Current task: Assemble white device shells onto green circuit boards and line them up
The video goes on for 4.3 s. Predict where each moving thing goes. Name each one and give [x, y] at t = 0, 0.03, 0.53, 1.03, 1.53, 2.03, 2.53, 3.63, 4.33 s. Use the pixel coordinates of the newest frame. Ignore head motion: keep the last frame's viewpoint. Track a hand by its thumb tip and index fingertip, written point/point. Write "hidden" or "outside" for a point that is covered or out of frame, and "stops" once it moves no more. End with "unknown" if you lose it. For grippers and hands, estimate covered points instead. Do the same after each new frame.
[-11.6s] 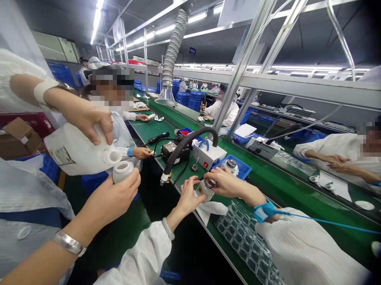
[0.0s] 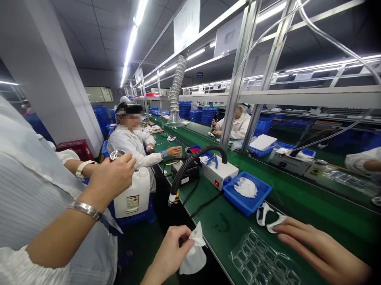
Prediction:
white wiping cloth: [193, 251] [193, 252] [219, 228] [264, 193] [270, 197] [270, 197] [271, 189] [264, 194] [264, 194]
white device body with green circuit board: [276, 222] [276, 222] [276, 222] [276, 222] [276, 222] [276, 222] [276, 222] [375, 280] outside
left hand: [192, 240]/[193, 245] [192, 240]/[193, 245] [221, 215]/[222, 220] [266, 194]/[264, 186] [203, 281]/[203, 282] unknown
right hand: [285, 241]/[270, 229] [279, 237]/[264, 225] [320, 237]/[306, 234] [362, 269]/[340, 258] [317, 262]/[301, 253] unknown

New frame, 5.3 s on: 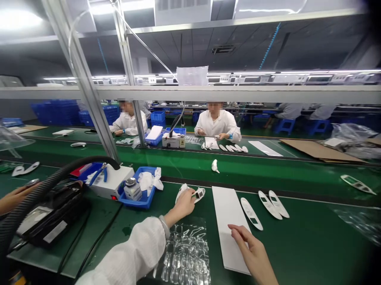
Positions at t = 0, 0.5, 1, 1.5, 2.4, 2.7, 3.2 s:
white device body with green circuit board: [198, 196] [179, 195] [162, 242] [140, 254] [137, 247] [122, 238] [121, 242]
left hand: [197, 198]/[197, 195] [181, 197]/[183, 193] [169, 246]/[170, 239] [142, 251]/[149, 245] [141, 254]/[143, 242] [122, 242]/[124, 237] [121, 243]/[123, 239]
right hand: [232, 230]/[228, 230] [202, 215]/[199, 219] [169, 228]/[170, 236] [163, 225]/[166, 235] [148, 243]/[145, 254] [164, 193]/[165, 196] [173, 182]/[176, 182]

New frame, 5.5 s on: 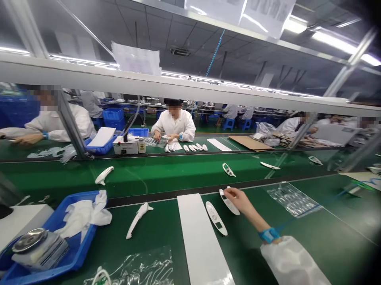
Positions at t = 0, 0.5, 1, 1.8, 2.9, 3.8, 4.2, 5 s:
white device body with green circuit board: hidden [103, 260] [130, 218] outside outside outside outside outside
white device body with green circuit board: [228, 169] [188, 194] [153, 216] stops
white oval cover shell with window: [216, 218] [216, 218] [216, 218] [216, 218] outside outside outside outside

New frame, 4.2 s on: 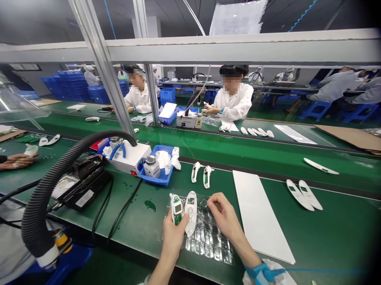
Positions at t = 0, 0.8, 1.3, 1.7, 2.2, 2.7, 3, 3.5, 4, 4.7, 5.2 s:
white device body with green circuit board: [177, 211] [183, 225] [176, 232] [119, 278] outside outside outside outside outside [134, 281] hidden
white oval cover shell with window: [190, 213] [197, 229] [192, 235] [155, 250] [79, 277] outside outside outside outside [149, 273] hidden
left hand: [189, 211]/[187, 208] [196, 228]/[193, 233] [189, 234]/[188, 236] [119, 273]/[133, 262] outside outside outside outside outside/[116, 277] [144, 276]/[150, 261] unknown
right hand: [209, 200]/[210, 208] [201, 209]/[204, 218] [191, 222]/[201, 223] [136, 263]/[137, 272] [60, 266]/outside [56, 278]/outside outside outside outside outside/[136, 275] unknown

